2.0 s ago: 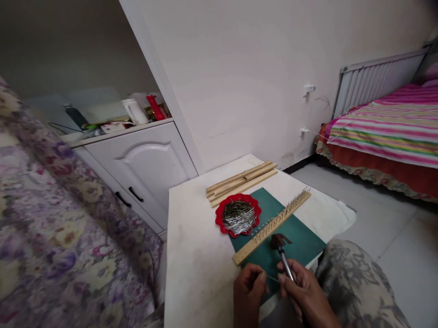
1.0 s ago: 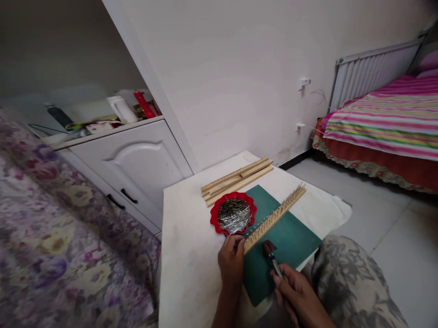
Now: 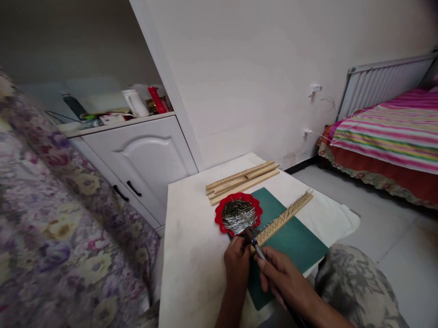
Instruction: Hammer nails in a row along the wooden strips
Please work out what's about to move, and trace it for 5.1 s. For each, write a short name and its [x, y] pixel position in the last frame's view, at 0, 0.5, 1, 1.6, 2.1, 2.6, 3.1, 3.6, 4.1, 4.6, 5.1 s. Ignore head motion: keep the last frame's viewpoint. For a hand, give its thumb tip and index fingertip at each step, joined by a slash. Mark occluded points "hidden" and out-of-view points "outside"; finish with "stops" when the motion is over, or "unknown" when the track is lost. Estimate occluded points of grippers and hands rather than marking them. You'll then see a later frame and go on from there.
claw hammer: [259, 252] [272, 273] [278, 279] [277, 278] [279, 276] [288, 266] [288, 269] [288, 269] [286, 269] [264, 258] [271, 266]
steel nail: hidden hidden hidden hidden [238, 240] [275, 288] [253, 265] [252, 243] stops
left hand: [247, 245]/[251, 249] [248, 245]/[252, 244] [236, 227]/[239, 229] [241, 223]/[242, 225] [235, 244]/[239, 248] [271, 288]/[268, 287] [258, 268]/[257, 269] [251, 245]/[253, 248] [252, 246]/[254, 247] [249, 250]/[254, 253] [250, 249]/[254, 250]
right hand: [256, 257]/[257, 265] [271, 281]/[273, 295] [278, 287]/[278, 303] [276, 287]/[277, 302] [275, 290]/[277, 295] [282, 281]/[281, 277] [282, 277]/[281, 280] [283, 280]/[282, 283] [282, 278]/[282, 283] [261, 266]/[262, 269] [269, 280]/[271, 285]

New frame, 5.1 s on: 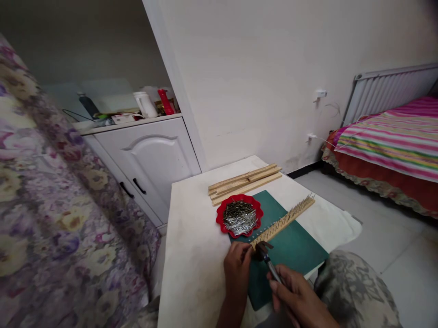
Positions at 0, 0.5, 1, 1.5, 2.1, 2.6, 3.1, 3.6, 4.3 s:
claw hammer: [270, 267] [275, 277] [275, 277] [277, 275] [284, 267] [284, 268] [283, 269] [284, 270] [276, 267]
steel nail: hidden hidden hidden [232, 245] [272, 288] [271, 284] [247, 244] stops
left hand: [250, 249]/[254, 251] [227, 228]/[230, 229] [230, 226]/[230, 229] [233, 249]/[236, 254] [266, 285]/[265, 289] [264, 281]/[265, 282] [245, 244]/[247, 247] [245, 245]/[248, 248] [246, 246]/[250, 249]
right hand: [267, 279]/[269, 285] [272, 290]/[273, 297] [274, 291]/[273, 298] [274, 290]/[274, 294] [279, 278]/[278, 279] [280, 277]/[277, 282] [279, 278]/[277, 285] [279, 279]/[276, 284] [272, 275]/[271, 280]

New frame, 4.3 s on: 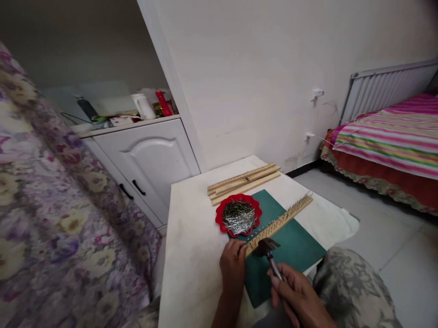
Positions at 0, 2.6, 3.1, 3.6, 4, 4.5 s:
claw hammer: [274, 265] hidden [287, 283] [281, 283] [284, 284] [298, 265]
steel nail: hidden hidden hidden hidden [236, 220] [287, 285]
left hand: [245, 245]/[248, 248] [228, 230]/[229, 230] [231, 229]/[233, 229] [235, 222]/[237, 225] [235, 220]/[236, 221] [283, 292]/[287, 296]

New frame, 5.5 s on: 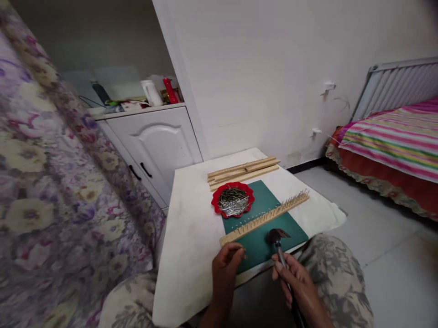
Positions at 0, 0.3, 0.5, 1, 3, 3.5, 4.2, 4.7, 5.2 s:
claw hammer: [281, 256] [273, 255] [274, 254] [274, 255] hidden hidden [264, 253] [267, 253] [267, 255]
steel nail: [243, 251] [231, 234] [234, 234] [234, 234] hidden hidden hidden hidden hidden
steel nail: hidden hidden hidden hidden hidden [234, 205] [245, 262] [253, 271] [225, 239]
left hand: [242, 250]/[242, 251] [230, 237]/[232, 238] [234, 238]/[235, 238] [233, 236]/[236, 237] [230, 211]/[233, 211] [233, 209]/[235, 211] [235, 258]/[237, 265] [254, 273]/[251, 274] [225, 241]/[226, 245]
right hand: [277, 261]/[274, 260] [271, 260]/[268, 260] [273, 260]/[269, 262] [271, 261]/[269, 269] unknown

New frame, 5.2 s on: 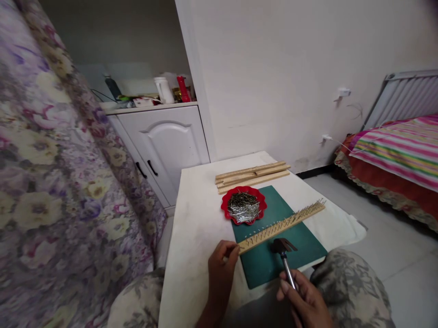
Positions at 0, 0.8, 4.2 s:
left hand: [239, 249]/[240, 253] [238, 244]/[242, 247] [249, 261]/[252, 268]
right hand: [282, 278]/[281, 280] [281, 279]/[282, 279] [287, 286]/[285, 285]

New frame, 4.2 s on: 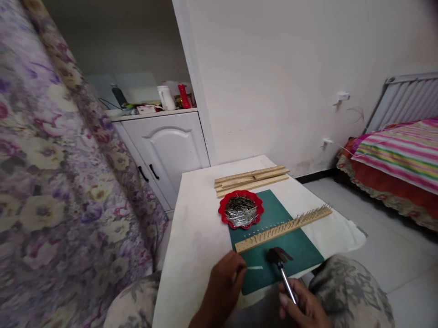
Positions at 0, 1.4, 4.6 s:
claw hammer: [284, 276] [283, 286] hidden
steel nail: [254, 268] [245, 242] hidden
left hand: [243, 267]/[246, 274] [244, 242]/[246, 246] [238, 216]/[241, 217]
right hand: [280, 294]/[279, 292] [281, 302]/[279, 305] unknown

